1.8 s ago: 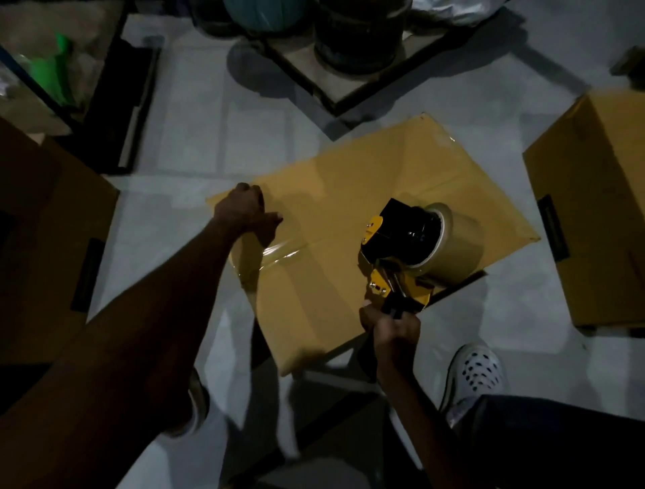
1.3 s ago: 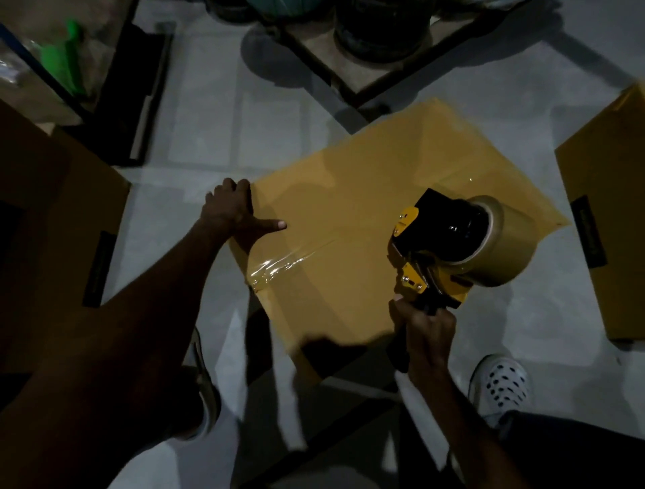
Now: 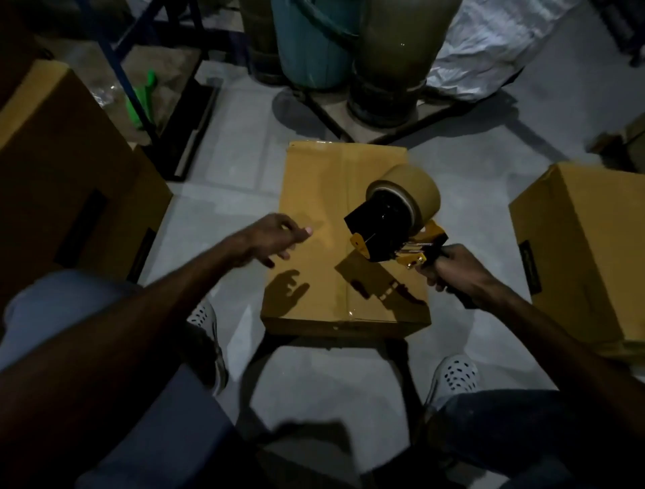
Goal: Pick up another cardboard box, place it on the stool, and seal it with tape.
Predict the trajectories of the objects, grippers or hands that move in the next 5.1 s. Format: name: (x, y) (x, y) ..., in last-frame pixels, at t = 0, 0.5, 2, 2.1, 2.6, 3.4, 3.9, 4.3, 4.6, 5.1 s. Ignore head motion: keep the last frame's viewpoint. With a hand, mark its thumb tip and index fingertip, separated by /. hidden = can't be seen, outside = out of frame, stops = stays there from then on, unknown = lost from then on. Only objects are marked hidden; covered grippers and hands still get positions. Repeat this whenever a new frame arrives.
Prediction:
brown cardboard box: (338, 242) (338, 242) (338, 242) (338, 242) (338, 242) (338, 242) (338, 242) (338, 242) (338, 242) (323, 220)
yellow and black tape dispenser: (398, 224) (423, 224) (427, 246) (434, 248) (379, 289) (346, 313) (347, 310) (349, 308) (345, 304) (325, 296)
left hand: (313, 228)/(301, 235) (346, 227)/(358, 232) (331, 270)/(327, 251) (310, 269)/(305, 250) (256, 310)/(247, 292) (260, 317)/(249, 301) (258, 300)/(256, 304) (272, 318)/(265, 312) (260, 320)/(256, 311) (225, 304)/(238, 296)
right hand: (419, 269)/(421, 275) (400, 286)/(412, 291) (428, 299)/(437, 303) (438, 299)/(447, 303) (403, 326)/(408, 328) (385, 332)/(394, 331) (380, 331)/(393, 332) (384, 333)/(392, 332) (380, 330)/(386, 330) (363, 325)/(368, 321)

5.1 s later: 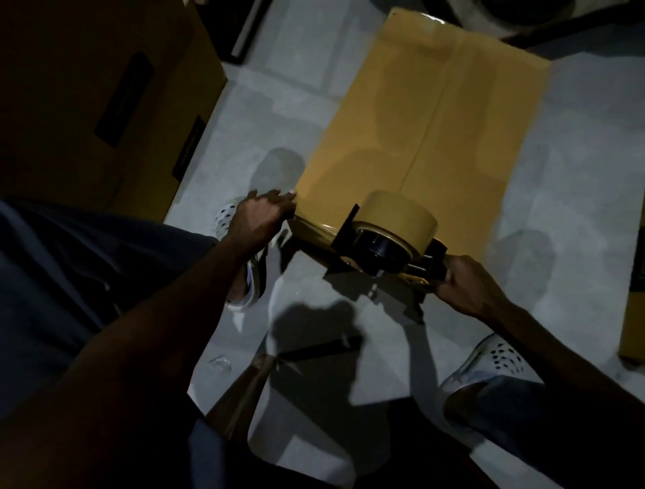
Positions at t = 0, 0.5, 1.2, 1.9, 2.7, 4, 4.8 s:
brown cardboard box: (425, 141) (423, 150) (407, 136) (404, 140) (387, 131) (376, 139) (377, 137)
yellow and black tape dispenser: (388, 240) (424, 265) (379, 244) (444, 277) (401, 261) (439, 304) (436, 299)
left hand: (272, 223)/(287, 217) (333, 241)/(331, 214) (311, 214)/(325, 189) (328, 223)/(328, 187) (335, 221)/(350, 192) (390, 260)/(411, 229) (392, 258)/(412, 227)
right hand: (426, 285)/(435, 283) (453, 308)/(466, 307) (401, 290)/(411, 294) (461, 327)/(477, 331) (422, 306)/(443, 316) (464, 314)/(473, 307) (457, 323)/(458, 307)

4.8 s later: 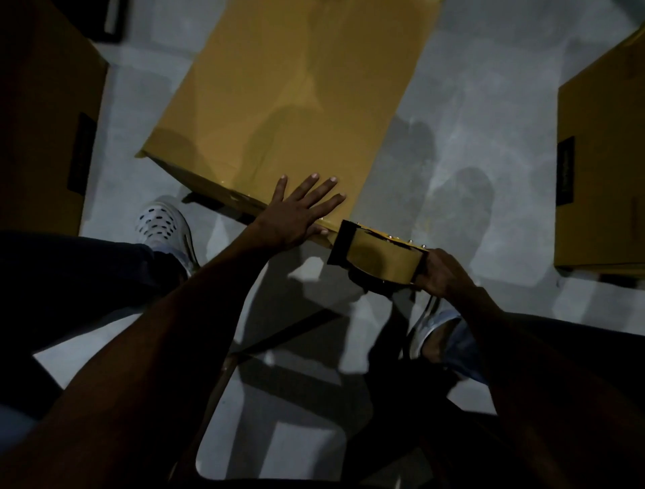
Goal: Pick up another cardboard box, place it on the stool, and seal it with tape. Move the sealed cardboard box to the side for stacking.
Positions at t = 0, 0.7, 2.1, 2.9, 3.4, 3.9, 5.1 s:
yellow and black tape dispenser: (381, 258) (408, 239) (573, 177) outside outside outside hidden
left hand: (327, 228)/(340, 191) (344, 235)/(341, 188) (454, 217)/(417, 176) outside outside outside (249, 163)/(246, 132)
right hand: (402, 277)/(403, 260) (429, 280)/(434, 280) (552, 272)/(561, 273) outside outside outside (331, 179)/(354, 166)

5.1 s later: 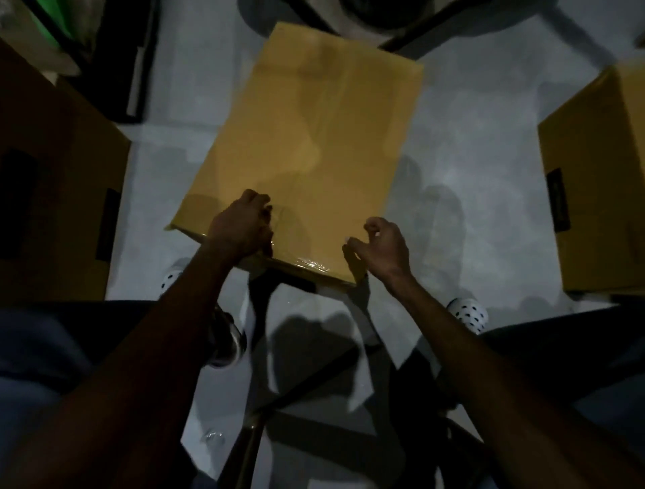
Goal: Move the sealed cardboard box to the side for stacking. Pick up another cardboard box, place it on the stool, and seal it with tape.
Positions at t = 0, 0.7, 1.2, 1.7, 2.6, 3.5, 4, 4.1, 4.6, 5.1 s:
brown cardboard box: (307, 156) (332, 157) (423, 135) outside outside outside stops
brown cardboard box: (25, 171) (25, 171) (25, 171) (25, 171) (25, 171) (25, 171) (25, 171) (25, 171) outside outside
left hand: (271, 228)/(266, 201) (270, 205)/(228, 213) (409, 129)/(357, 143) outside outside outside unknown
right hand: (347, 237)/(366, 222) (390, 225)/(412, 218) outside outside outside outside unknown

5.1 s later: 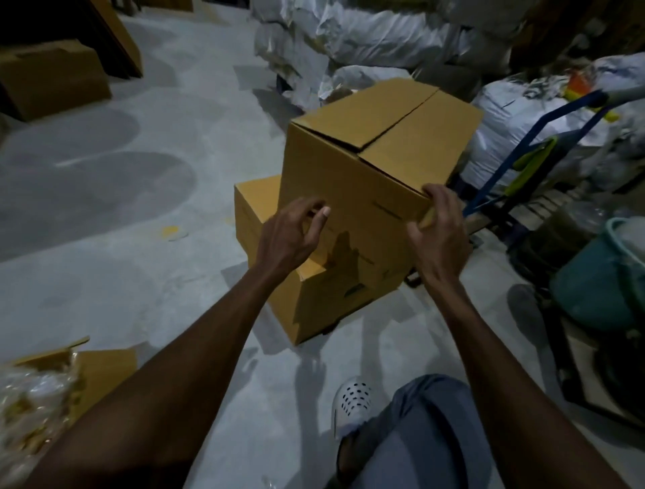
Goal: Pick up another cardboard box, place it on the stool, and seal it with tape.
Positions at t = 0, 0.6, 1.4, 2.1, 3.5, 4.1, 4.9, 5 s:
brown cardboard box: (373, 176) (406, 179) (540, 154) outside (506, 457) (498, 459) outside outside
left hand: (326, 208)/(324, 201) (358, 138)/(338, 172) (451, 234)/(447, 215) outside outside (467, 474)/(490, 450) (481, 468)/(492, 431) (479, 468)/(488, 431)
right hand: (416, 222)/(425, 188) (468, 192)/(460, 211) outside outside outside outside outside outside

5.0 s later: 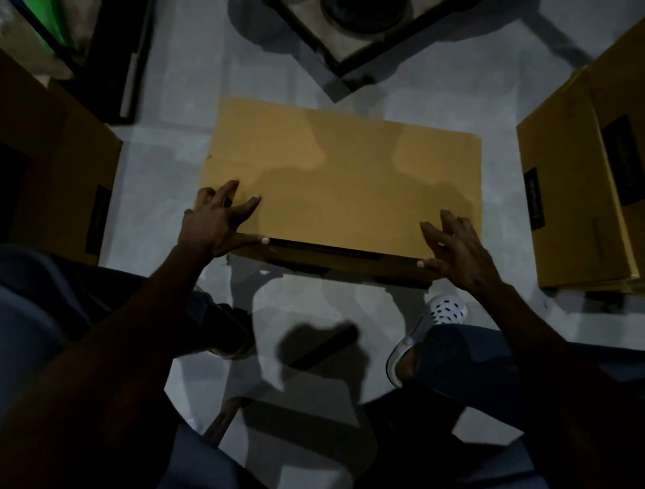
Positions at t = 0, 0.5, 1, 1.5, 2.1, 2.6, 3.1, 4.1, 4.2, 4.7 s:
yellow and black tape dispenser: hidden hidden hidden outside outside outside hidden (418, 19) (413, 16) (419, 39)
brown cardboard box: (345, 190) (336, 193) (335, 207) stops
left hand: (266, 241)/(257, 198) (268, 249)/(252, 209) (611, 264)/(576, 228) outside outside outside unknown
right hand: (420, 264)/(426, 222) (420, 264)/(423, 218) (588, 239)/(584, 200) outside outside outside outside (382, 130)/(390, 130) (382, 129)/(387, 123) (389, 130)/(401, 113)

